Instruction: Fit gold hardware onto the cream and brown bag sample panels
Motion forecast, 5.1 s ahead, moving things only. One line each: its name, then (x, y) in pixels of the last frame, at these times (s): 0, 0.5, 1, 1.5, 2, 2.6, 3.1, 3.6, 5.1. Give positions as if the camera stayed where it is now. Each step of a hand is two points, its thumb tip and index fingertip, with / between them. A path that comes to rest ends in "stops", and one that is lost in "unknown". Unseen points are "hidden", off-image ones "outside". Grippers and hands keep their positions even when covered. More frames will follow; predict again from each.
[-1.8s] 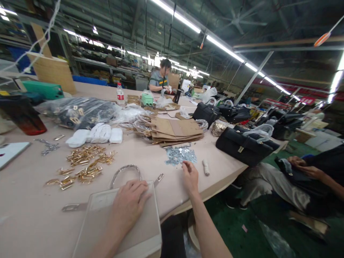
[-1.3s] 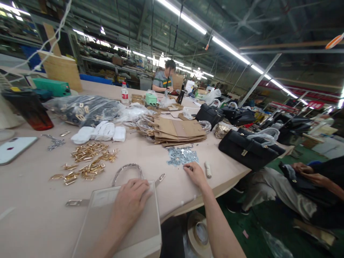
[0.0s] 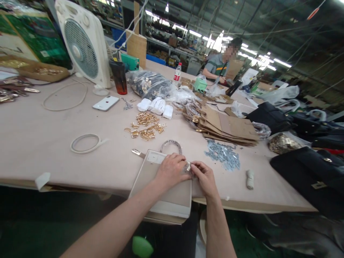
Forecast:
small silver backing plate: hidden hidden hidden hidden hidden hidden hidden (223, 158) (173, 160)
left hand: (191, 176)/(189, 165) (192, 175)/(189, 165) (189, 172)/(189, 163) (191, 173)/(190, 162) (191, 173)/(190, 162) (172, 173)/(171, 161) (171, 168)/(172, 163) (172, 167)/(173, 162) (166, 165)/(170, 162)
right hand: (192, 166)/(190, 165) (189, 166)/(187, 166) (190, 166)/(189, 163) (233, 168)/(231, 166) (227, 168)/(226, 168) (226, 171)/(225, 169) (229, 169)/(225, 166) (223, 159)/(220, 155) (176, 162)/(176, 160)

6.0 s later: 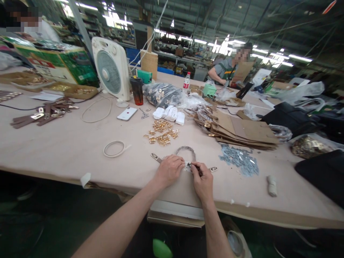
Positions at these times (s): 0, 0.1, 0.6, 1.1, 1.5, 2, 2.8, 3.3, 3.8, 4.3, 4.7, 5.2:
small silver backing plate: hidden hidden hidden hidden hidden hidden hidden (239, 162) (231, 161) (233, 162) (241, 162) (193, 154)
left hand: (184, 165)/(186, 166) (184, 165)/(186, 166) (186, 174)/(188, 164) (185, 173)/(187, 164) (184, 173)/(188, 164) (187, 172)/(188, 161) (187, 172)/(188, 162) (188, 172)/(188, 162) (187, 172)/(188, 162) (186, 174)/(184, 162) (171, 173)/(171, 161) (171, 169)/(169, 167)
right hand: (194, 166)/(191, 165) (194, 167)/(191, 165) (190, 169)/(188, 169) (188, 168)/(186, 167) (188, 169)/(185, 166) (230, 169)/(227, 164) (231, 158)/(229, 153) (241, 163)/(238, 160) (231, 163)/(230, 162) (233, 164)/(233, 162) (240, 164)/(241, 162) (194, 158)/(194, 154)

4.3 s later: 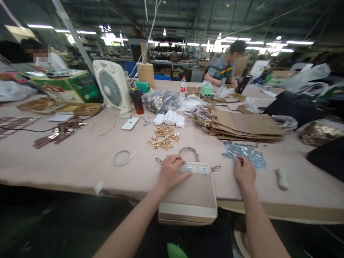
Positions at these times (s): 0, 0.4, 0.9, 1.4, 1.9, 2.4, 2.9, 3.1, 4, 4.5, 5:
small silver backing plate: (237, 158) (245, 158) (195, 154) (175, 164) (172, 166) stops
left hand: (190, 174)/(186, 163) (175, 175)/(173, 163) (174, 171)/(173, 170) (174, 170)/(172, 170) (177, 176)/(173, 164) (177, 176)/(173, 165) (175, 174)/(173, 165) (174, 174)/(173, 165) (176, 173)/(174, 159) (207, 183)/(211, 174) (207, 181)/(211, 174)
right hand: (237, 160)/(237, 159) (243, 160)/(245, 157) (194, 158)/(194, 155) (176, 161)/(175, 161) (173, 166)/(172, 167) (172, 165)/(172, 167) (172, 166)/(171, 167) (172, 165)/(171, 166) (211, 179)/(209, 174) (214, 181)/(209, 175) (296, 173)/(308, 174)

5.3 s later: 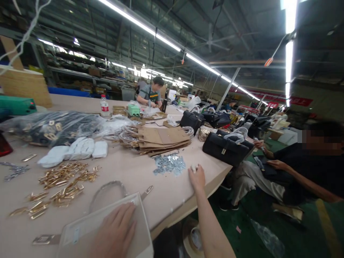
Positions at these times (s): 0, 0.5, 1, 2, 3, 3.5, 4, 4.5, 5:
cream and brown bag panel: (105, 235) (105, 235) (105, 235) (105, 235) (105, 235) (105, 235) (105, 235) outside outside
tape-wrapped pressing tool: (194, 169) (175, 179) (140, 187) (135, 203) (136, 197) (141, 193) (150, 201) stops
left hand: (134, 221)/(137, 206) (131, 226)/(135, 214) (131, 226)/(133, 216) (132, 220)/(126, 201) (134, 219)/(128, 201) (135, 220)/(127, 201) (135, 219)/(125, 198) (104, 228)/(102, 210) (101, 230)/(105, 223)
right hand: (191, 167)/(199, 164) (178, 170)/(173, 170) (138, 171)/(138, 176) (126, 197)/(126, 208) (132, 183)/(129, 195) (137, 180)/(135, 191) (148, 188)/(146, 199) (142, 198)/(142, 205) (141, 200)/(141, 206)

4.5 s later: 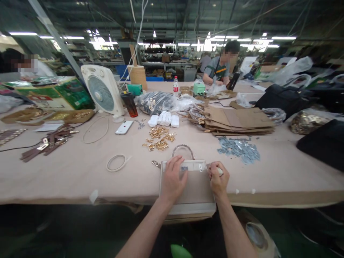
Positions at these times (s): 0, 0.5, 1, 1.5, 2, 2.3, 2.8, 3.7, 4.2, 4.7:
tape-wrapped pressing tool: (217, 171) (217, 172) (217, 171) (217, 170) (190, 165) (189, 166) (187, 168) (184, 164) (184, 160) (187, 154)
left hand: (186, 171)/(185, 159) (184, 171)/(185, 168) (182, 168)/(184, 165) stops
right hand: (213, 164)/(211, 170) (212, 166)/(210, 170) (213, 165)/(210, 170) (217, 160)/(215, 167) (197, 153)/(193, 159) (195, 156)/(191, 164) (192, 159)/(189, 167) (187, 153)/(185, 161) (184, 148)/(183, 157) (188, 139)/(188, 146)

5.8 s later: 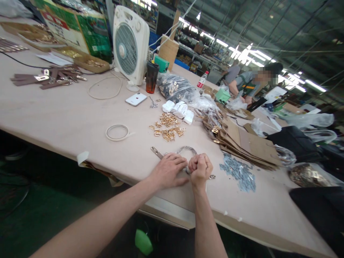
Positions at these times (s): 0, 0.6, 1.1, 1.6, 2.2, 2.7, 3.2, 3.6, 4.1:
tape-wrapped pressing tool: (195, 168) (199, 168) (191, 169) (191, 162) (189, 160) (190, 162) (193, 172) (196, 180) (195, 180)
left hand: (188, 178)/(190, 165) (189, 179)/(190, 164) (186, 177)/(189, 165) (186, 177)/(189, 161) (188, 179)/(188, 161) (188, 178)/(188, 162) (186, 177)/(188, 162) (184, 179)/(187, 156) (167, 167)/(172, 157)
right hand: (201, 153)/(196, 163) (209, 156)/(204, 165) (195, 159)/(191, 168) (200, 147)/(196, 157) (192, 142)/(189, 150) (200, 151)/(196, 162) unknown

